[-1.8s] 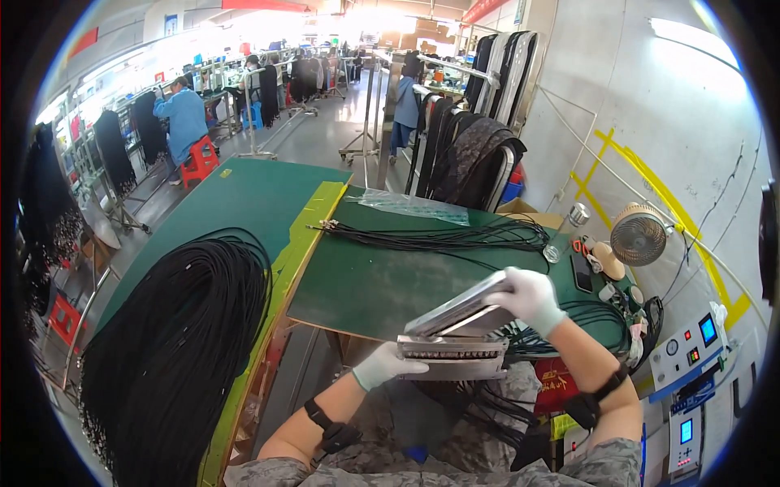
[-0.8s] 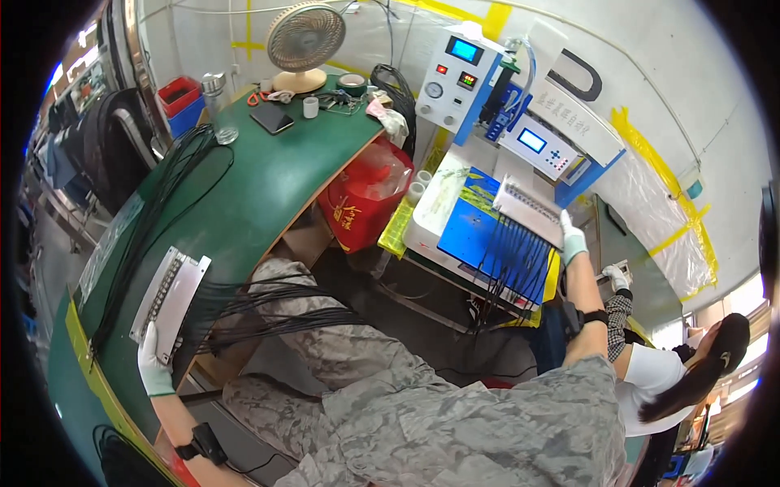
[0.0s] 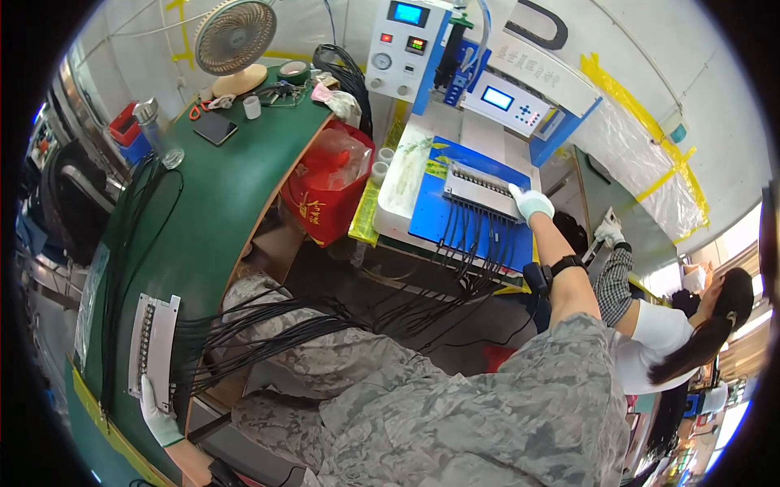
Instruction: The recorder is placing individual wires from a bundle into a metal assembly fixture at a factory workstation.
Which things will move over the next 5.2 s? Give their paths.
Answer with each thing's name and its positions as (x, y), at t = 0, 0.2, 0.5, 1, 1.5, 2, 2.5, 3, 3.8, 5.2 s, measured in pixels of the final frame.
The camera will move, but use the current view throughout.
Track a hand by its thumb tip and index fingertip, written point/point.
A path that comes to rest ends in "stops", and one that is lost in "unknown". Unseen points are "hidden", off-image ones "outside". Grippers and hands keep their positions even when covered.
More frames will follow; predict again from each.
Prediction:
hinged metal assembly fixture: (155, 351) (154, 350) (156, 350) (168, 343) (171, 334) (173, 321) (167, 372) (178, 366) (177, 368) (180, 372)
bundle of black wires: (268, 331) (272, 331) (272, 331) (255, 326) (239, 329) (234, 322) (234, 329) (258, 309) (263, 323) (165, 358)
left hand: (144, 381)/(145, 368) (142, 380)/(145, 367) (143, 377)/(147, 364) (155, 365)/(165, 365) (190, 376)/(162, 377) (191, 369)/(164, 371) (151, 465)/(144, 451) (200, 390)/(159, 378) (202, 387)/(160, 373) (117, 463)/(120, 456)
right hand: (509, 185)/(524, 196) (511, 190)/(525, 201) (535, 262)/(532, 234) (540, 218)/(542, 214) (203, 259)/(214, 263) (175, 262)/(191, 260) (202, 314)/(198, 289) (225, 324)/(237, 299) (206, 336)/(210, 354) (212, 246)/(201, 244)

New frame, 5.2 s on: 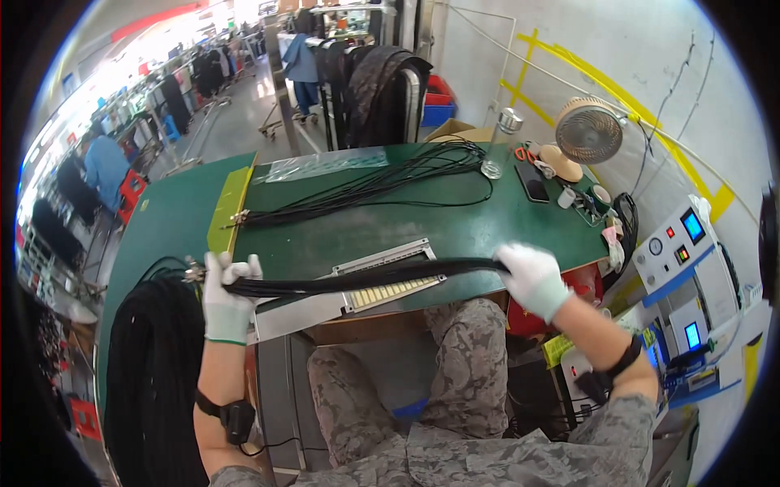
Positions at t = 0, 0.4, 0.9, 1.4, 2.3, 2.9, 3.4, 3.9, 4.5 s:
bundle of black wires: (372, 276) (351, 204) (351, 189) stops
left hand: (206, 251)/(220, 255) (235, 233)/(257, 238) (291, 313)/(288, 303) (178, 340)/(166, 342) (138, 323)/(143, 319) (145, 325)/(144, 318) (141, 329)/(143, 319) (143, 329)/(144, 320) (148, 320)/(149, 313)
right hand: (503, 267)/(500, 258) (411, 202)/(408, 163) (404, 283)/(396, 248) (395, 257)/(389, 232) (399, 245)/(393, 233) (403, 243)/(396, 233) stops

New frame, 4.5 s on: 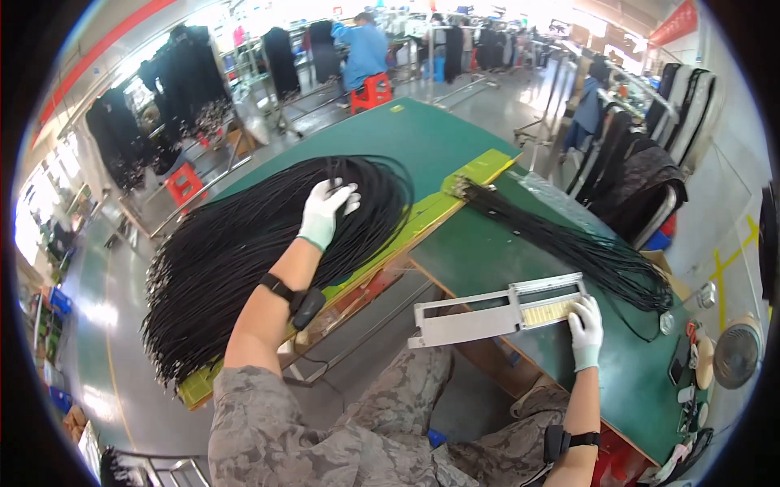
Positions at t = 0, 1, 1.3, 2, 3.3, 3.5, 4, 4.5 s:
looped bundle of black wires: (301, 205) (337, 255) (298, 275) (384, 295) (449, 303) (511, 291) (594, 364) (601, 374)
left hand: (338, 186)/(342, 183) (342, 321)/(339, 303) (300, 262)/(299, 253) (390, 121)/(397, 111) (180, 154)/(191, 131) (324, 157)/(337, 148) (533, 314)/(550, 317) (539, 323)/(550, 323)
right hand: (571, 316)/(573, 305) (346, 260)/(334, 278) (304, 309)/(317, 323) (477, 264)/(457, 289) (568, 316)/(552, 300) (633, 353)/(631, 341) (624, 383)/(646, 374) (544, 347)/(561, 327)

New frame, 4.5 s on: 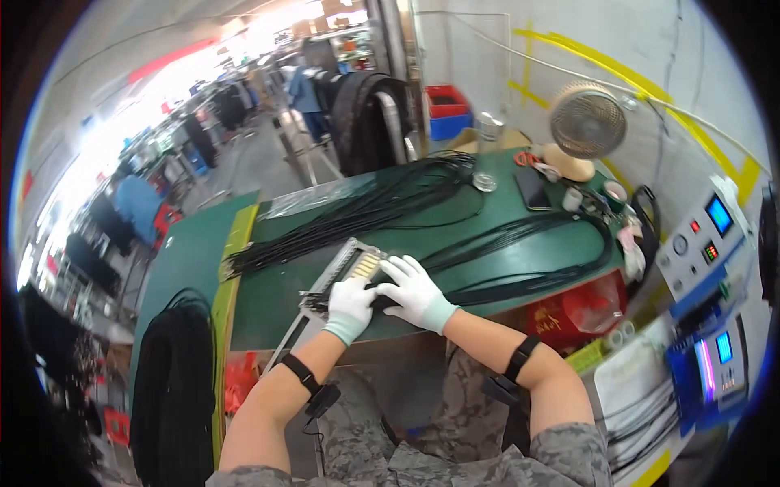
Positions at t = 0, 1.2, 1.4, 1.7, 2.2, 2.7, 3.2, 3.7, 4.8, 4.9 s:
hinged metal assembly fixture: (331, 296) (331, 296) (331, 296) (331, 296) (331, 296) (331, 296) (331, 296) (331, 296) (329, 324) (336, 332)
left hand: (367, 300)/(375, 291) (337, 482)/(338, 479) outside outside (308, 391)/(311, 387) (347, 382)/(348, 376) (335, 428)/(343, 424) (347, 433)/(356, 429) (318, 363)/(301, 339) (331, 369)/(312, 342)
right hand: (386, 314)/(379, 289) (379, 312)/(379, 298) (380, 310)/(382, 296) (383, 307)/(386, 294) (370, 311)/(372, 298) (362, 296)/(365, 285) (388, 293)/(388, 280) (407, 275)/(403, 266) (396, 293)/(395, 284) (397, 296)/(396, 286)

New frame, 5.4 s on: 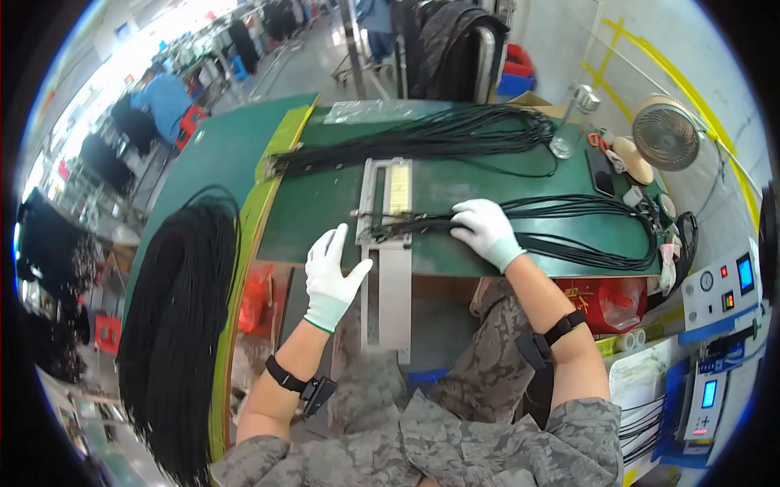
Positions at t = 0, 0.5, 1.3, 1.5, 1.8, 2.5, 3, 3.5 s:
left hand: (367, 270)/(337, 228) (387, 245)/(376, 213) (383, 235)/(365, 195) (383, 233)/(366, 194) (385, 241)/(369, 202) (366, 237)/(359, 198) (376, 236)/(366, 196) (386, 244)/(372, 202)
right hand: (455, 233)/(457, 223) (451, 238)/(454, 226) (443, 228)/(444, 217) (444, 230)/(443, 218) (446, 241)/(439, 225) (415, 234)/(414, 220) (417, 235)/(417, 221) (439, 235)/(435, 215)

